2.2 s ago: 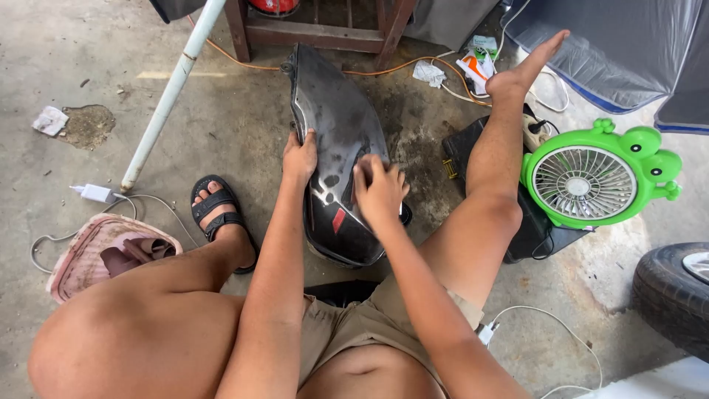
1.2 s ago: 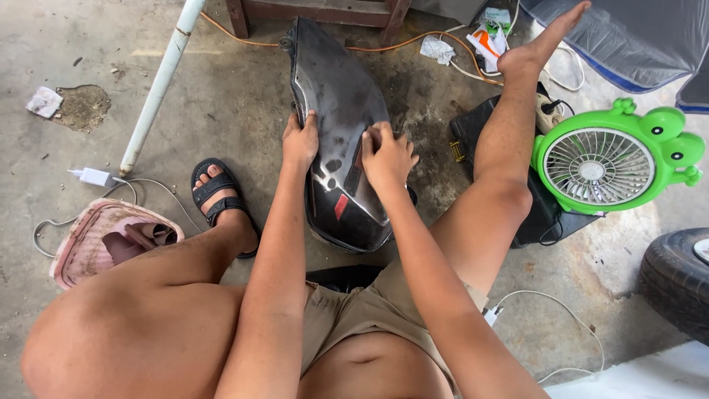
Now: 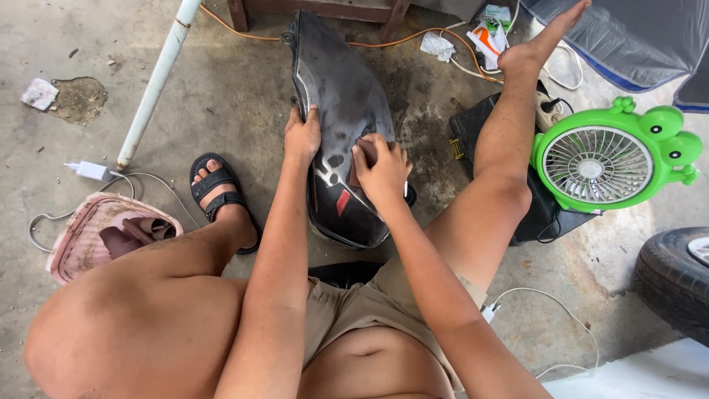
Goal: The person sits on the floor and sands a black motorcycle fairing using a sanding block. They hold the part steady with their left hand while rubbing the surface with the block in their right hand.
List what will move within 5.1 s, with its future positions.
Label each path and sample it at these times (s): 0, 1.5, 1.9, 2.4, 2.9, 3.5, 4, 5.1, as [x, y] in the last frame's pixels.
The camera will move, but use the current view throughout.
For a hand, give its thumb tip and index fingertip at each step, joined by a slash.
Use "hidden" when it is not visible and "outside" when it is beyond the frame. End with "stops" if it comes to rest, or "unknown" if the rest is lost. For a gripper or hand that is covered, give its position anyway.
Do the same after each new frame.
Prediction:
reddish-brown sanding block: [364, 158] [364, 189] [361, 184] [363, 174] [366, 169] [373, 127] [374, 118] [378, 185]
right hand: [354, 149]/[365, 144] [352, 179]/[362, 173] [351, 173]/[360, 166] [351, 163]/[360, 160] [354, 159]/[364, 154] [368, 117]/[375, 116] [371, 109]/[378, 108] [356, 182]/[375, 160]

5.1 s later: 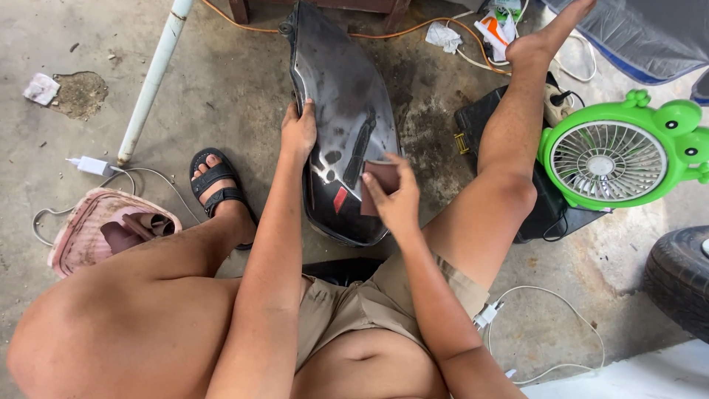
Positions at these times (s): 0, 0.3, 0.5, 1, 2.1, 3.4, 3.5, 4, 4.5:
reddish-brown sanding block: [379, 183] [403, 177] [392, 178] [373, 188] [358, 182] [369, 147] [369, 138] [371, 138] [364, 146]
right hand: [357, 179]/[376, 157] [397, 166]/[413, 152] [387, 166]/[401, 153] [357, 192]/[368, 169] [332, 201]/[348, 151] [346, 150]/[367, 117] [348, 142]/[372, 111] [347, 137]/[377, 110] [337, 141]/[370, 115]

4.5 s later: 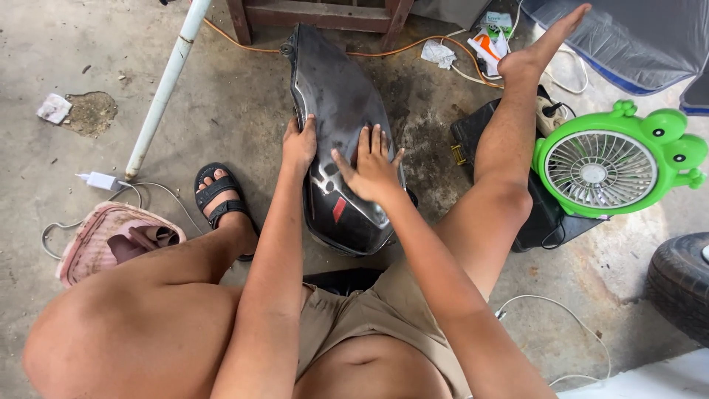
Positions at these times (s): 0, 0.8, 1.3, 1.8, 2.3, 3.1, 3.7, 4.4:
reddish-brown sanding block: [359, 158] [354, 192] [355, 192] [354, 195] [353, 198] [366, 154] hidden hidden
right hand: [333, 154]/[365, 130] [333, 202]/[357, 163] [328, 208]/[357, 166] [332, 209]/[354, 169] [337, 209]/[353, 172] [347, 152]/[367, 129] [333, 173]/[355, 142] [333, 208]/[348, 165]

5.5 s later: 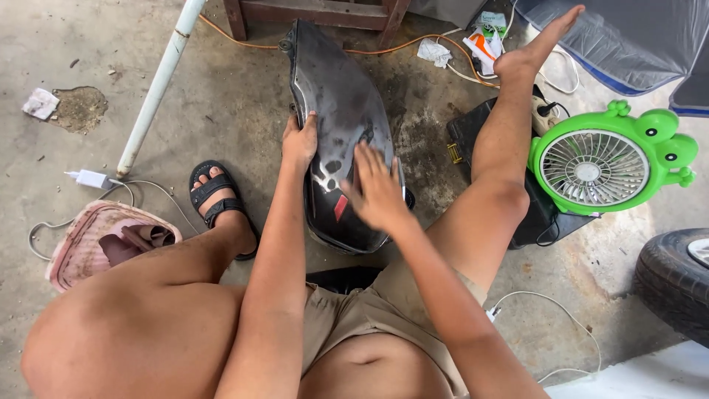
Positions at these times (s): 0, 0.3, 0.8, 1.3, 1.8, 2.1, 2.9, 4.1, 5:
reddish-brown sanding block: [358, 177] [353, 201] [354, 199] [351, 196] [353, 197] hidden hidden hidden hidden
right hand: [339, 179]/[355, 148] [328, 221]/[354, 171] [325, 226]/[354, 173] [319, 219]/[352, 170] [323, 221]/[358, 170] [329, 167]/[365, 134] [337, 139]/[361, 117] [331, 145]/[354, 118] [330, 149]/[348, 123]

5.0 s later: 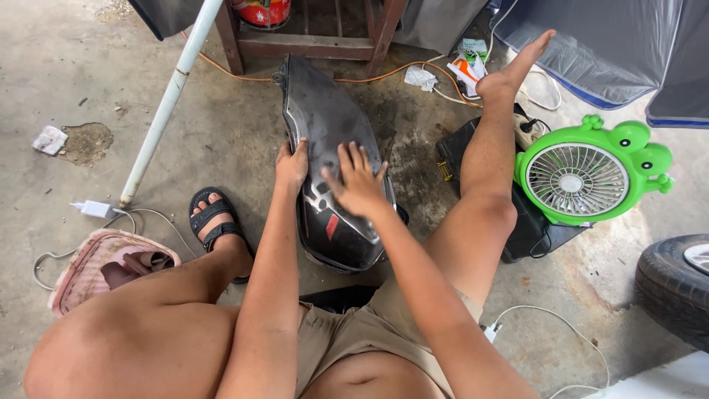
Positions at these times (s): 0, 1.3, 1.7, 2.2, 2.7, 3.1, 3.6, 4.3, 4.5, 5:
right hand: [322, 171]/[339, 147] [327, 160]/[349, 136] [322, 178]/[344, 151] [321, 192]/[349, 160] [319, 193]/[346, 159] [309, 228]/[335, 182] [304, 226]/[332, 181] [322, 174]/[347, 147] [303, 226]/[335, 182] [312, 227]/[343, 185]

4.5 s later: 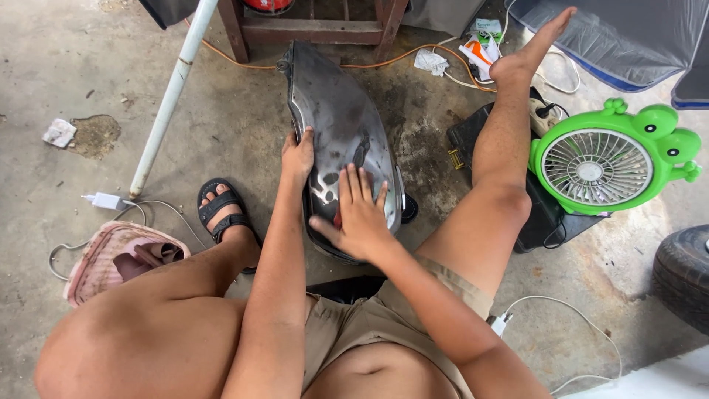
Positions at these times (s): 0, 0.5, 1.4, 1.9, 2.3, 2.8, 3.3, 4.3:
right hand: [309, 218]/[343, 173] [319, 220]/[351, 176] [330, 187]/[360, 154] [327, 177]/[361, 147] [334, 164]/[366, 140] [332, 165]/[365, 140] [337, 172]/[365, 143] [329, 167]/[365, 140]

